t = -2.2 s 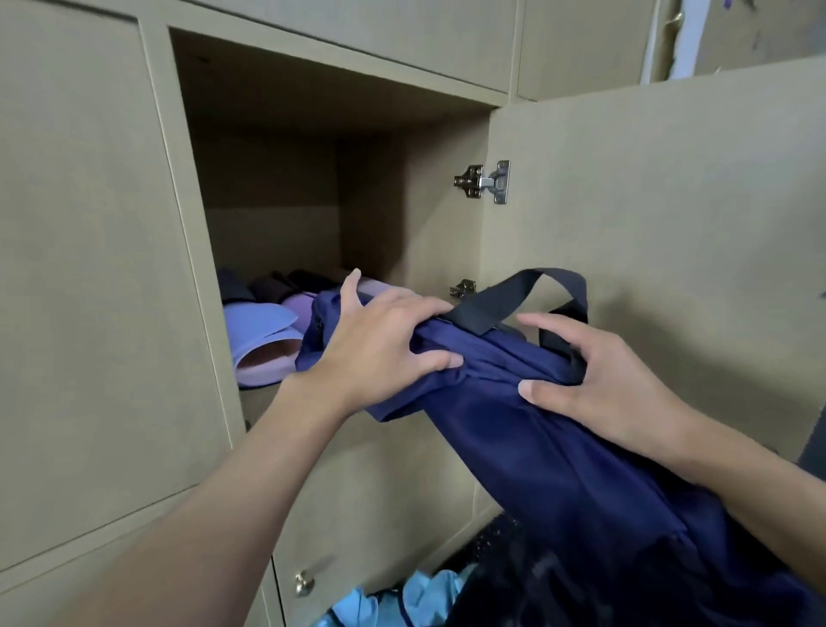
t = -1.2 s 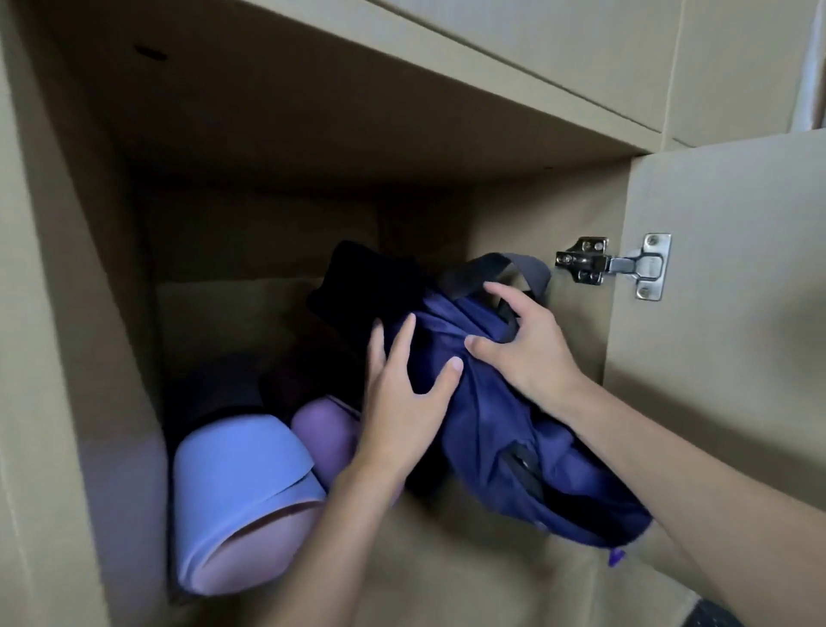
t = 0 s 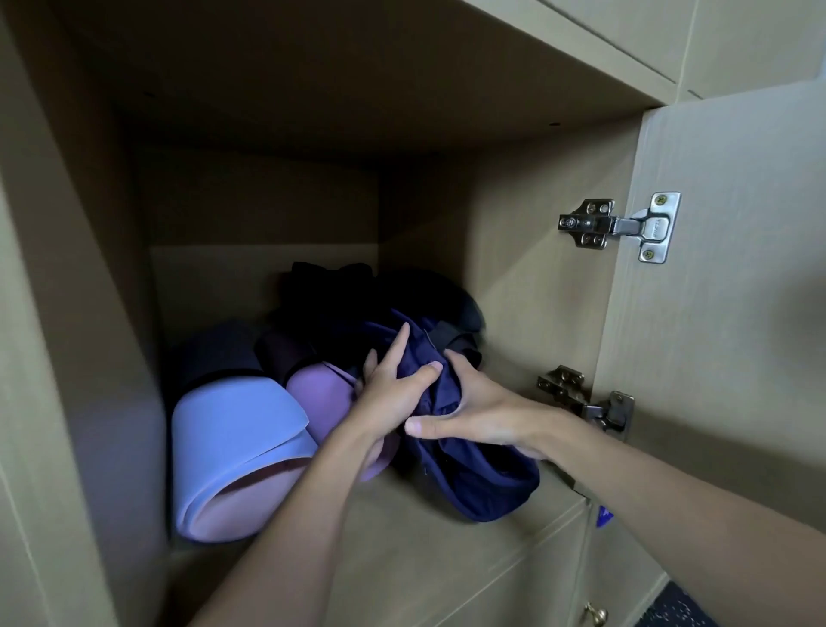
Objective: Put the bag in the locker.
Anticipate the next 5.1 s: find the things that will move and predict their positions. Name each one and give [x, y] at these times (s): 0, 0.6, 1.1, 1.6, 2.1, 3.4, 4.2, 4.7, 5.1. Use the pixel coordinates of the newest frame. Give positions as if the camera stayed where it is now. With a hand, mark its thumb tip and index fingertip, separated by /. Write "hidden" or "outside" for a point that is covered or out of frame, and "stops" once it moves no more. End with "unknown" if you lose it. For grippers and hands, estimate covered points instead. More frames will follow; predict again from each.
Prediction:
navy blue duffel bag: [439, 388] [425, 345] [413, 337] [397, 341] [398, 350] hidden hidden hidden hidden
left hand: [443, 359]/[413, 317] [424, 311]/[391, 272] [396, 335]/[378, 305] [385, 371]/[361, 331] [389, 381]/[366, 335] outside outside outside outside
right hand: [397, 428]/[433, 347] [436, 338]/[440, 275] [408, 364]/[415, 302] [393, 365]/[397, 314] [405, 377]/[416, 318] outside outside outside outside

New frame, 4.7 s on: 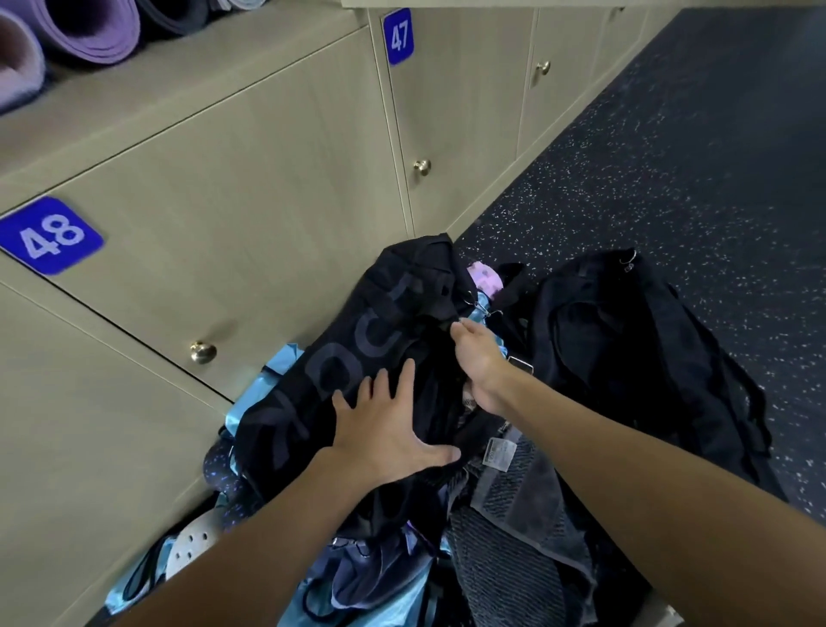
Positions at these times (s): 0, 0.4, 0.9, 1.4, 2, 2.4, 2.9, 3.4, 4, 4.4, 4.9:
black duffel bag with shoulder strap: [368, 375] [350, 374] [414, 369] [406, 394] [404, 377] [401, 381] [396, 375] [361, 234] outside outside outside
left hand: [461, 449]/[407, 353] [385, 416]/[388, 336] [359, 383]/[389, 314] [364, 406]/[396, 366] [389, 400]/[374, 329] [390, 401]/[378, 378] [370, 379]/[368, 357] [262, 196]/[265, 148] unknown
right hand: [454, 330]/[437, 337] [426, 318]/[433, 320] [437, 271]/[456, 225] [428, 373]/[445, 347] [430, 346]/[409, 302] [421, 400]/[399, 331] [417, 385]/[419, 354] [373, 226]/[241, 79] outside outside outside

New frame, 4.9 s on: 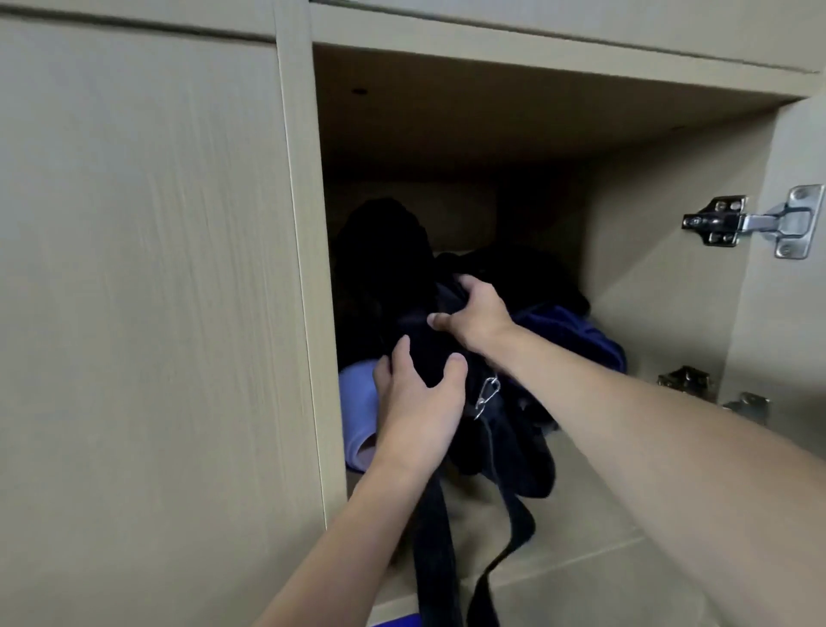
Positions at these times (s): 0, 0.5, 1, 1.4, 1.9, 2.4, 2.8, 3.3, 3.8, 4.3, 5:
black duffel bag with shoulder strap: [452, 368] [456, 394] [419, 333] [408, 344] [405, 352] [397, 356] [400, 354] [404, 352] [401, 357] [410, 345] [410, 345]
left hand: [454, 351]/[404, 329] [455, 382]/[422, 347] [420, 342]/[396, 313] [404, 368]/[373, 333] [394, 374]/[356, 341] [425, 441]/[363, 387] [434, 425]/[370, 386] [451, 421]/[439, 366] [440, 399]/[419, 351] [430, 395]/[406, 359] [446, 444]/[410, 386]
right hand: [423, 324]/[443, 282] [472, 449]/[479, 383] [419, 384]/[434, 325] [412, 417]/[433, 344] [438, 431]/[467, 377] [428, 503]/[413, 491] [446, 516]/[462, 504] [463, 406]/[462, 413] [462, 390]/[454, 391] [435, 407]/[439, 385] [474, 469]/[477, 426]

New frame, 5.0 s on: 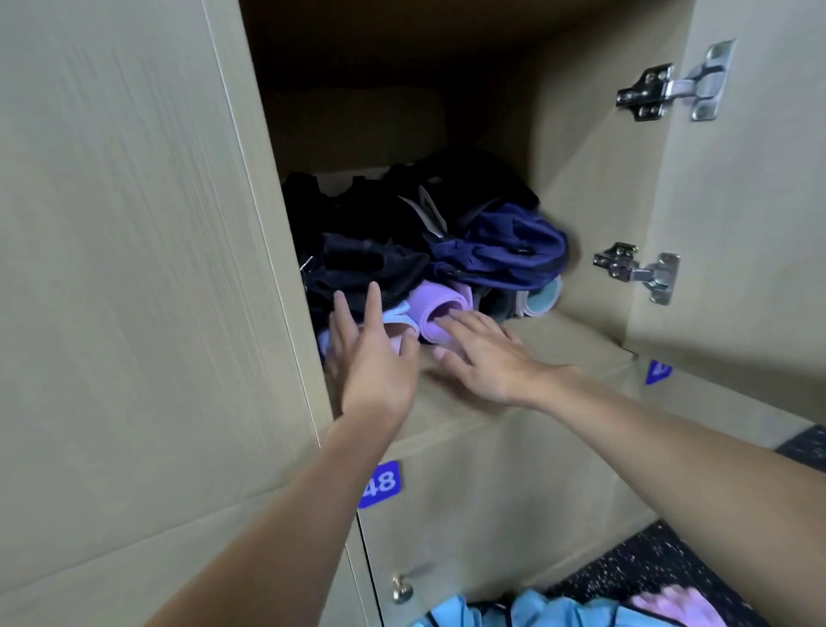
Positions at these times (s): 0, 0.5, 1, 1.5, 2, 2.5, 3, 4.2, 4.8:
left hand: [408, 326]/[369, 280] outside outside outside outside outside outside outside outside
right hand: [435, 347]/[436, 314] outside/[820, 591] outside outside outside outside outside outside outside

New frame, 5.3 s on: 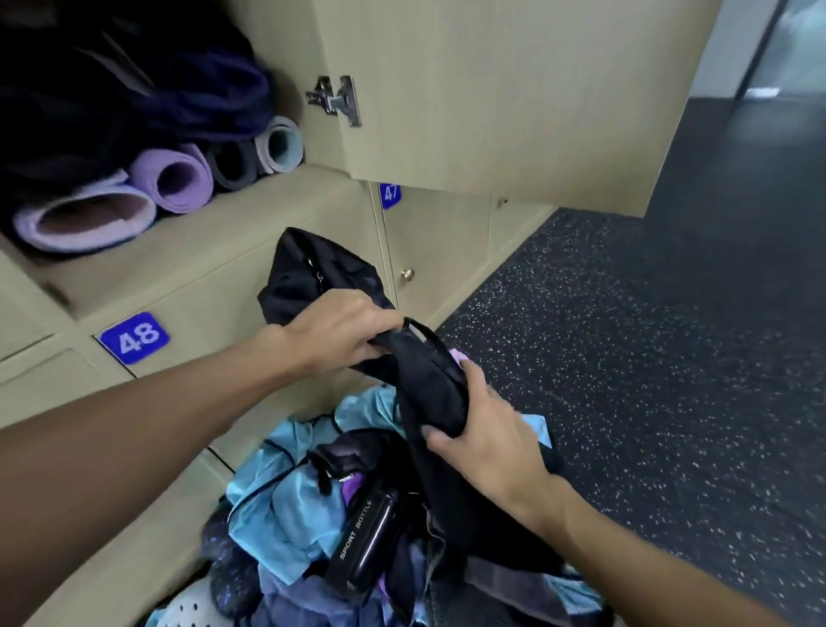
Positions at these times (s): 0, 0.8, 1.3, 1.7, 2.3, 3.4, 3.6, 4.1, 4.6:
black duffel bag with grey lettering: [426, 394] [324, 176] [267, 99] [247, 41] [172, 84] [130, 106] [116, 98] [92, 91] [90, 78]
left hand: [379, 349]/[379, 332] [224, 90]/[218, 15] [147, 39]/[45, 28] outside outside [45, 41]/[10, 42] [56, 46]/[9, 37] [64, 67]/[18, 48] [107, 81]/[67, 50]
right hand: [419, 424]/[453, 356] [334, 107]/[284, 77] outside outside [163, 13]/outside [89, 30]/[107, 2] [99, 77]/[108, 23] [107, 103]/[115, 45] [129, 123]/[139, 46]

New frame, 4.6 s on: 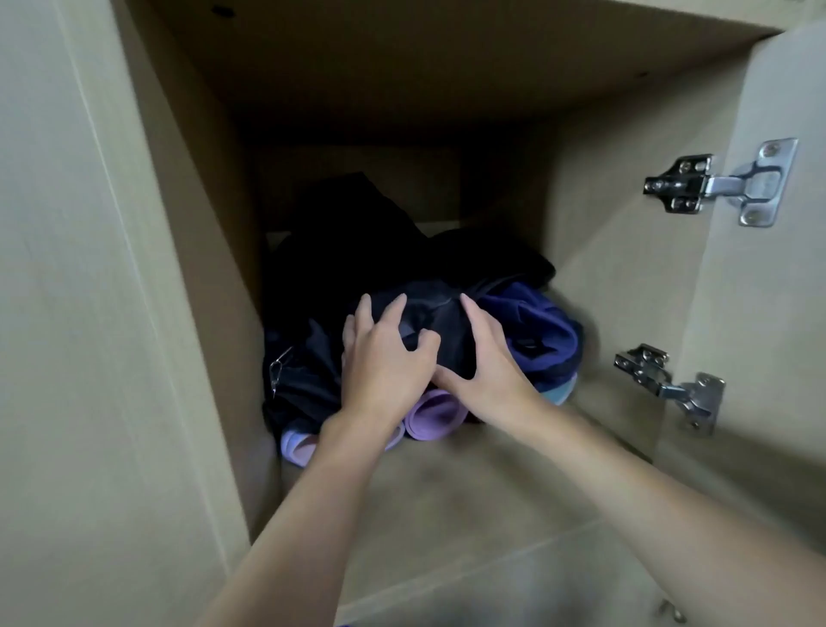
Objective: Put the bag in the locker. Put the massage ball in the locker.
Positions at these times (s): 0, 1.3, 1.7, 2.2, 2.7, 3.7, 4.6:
black duffel bag with grey lettering: [407, 310] hidden hidden hidden hidden [393, 296] [393, 296]
black blue-speckled peanut massage ball: hidden outside outside outside outside [586, 530] [529, 256]
left hand: [424, 328]/[402, 290] outside outside outside outside [598, 483]/[530, 401] [478, 325]/[441, 271]
right hand: [424, 366]/[462, 293] outside outside outside outside [603, 623]/[629, 520] [526, 270]/[552, 248]

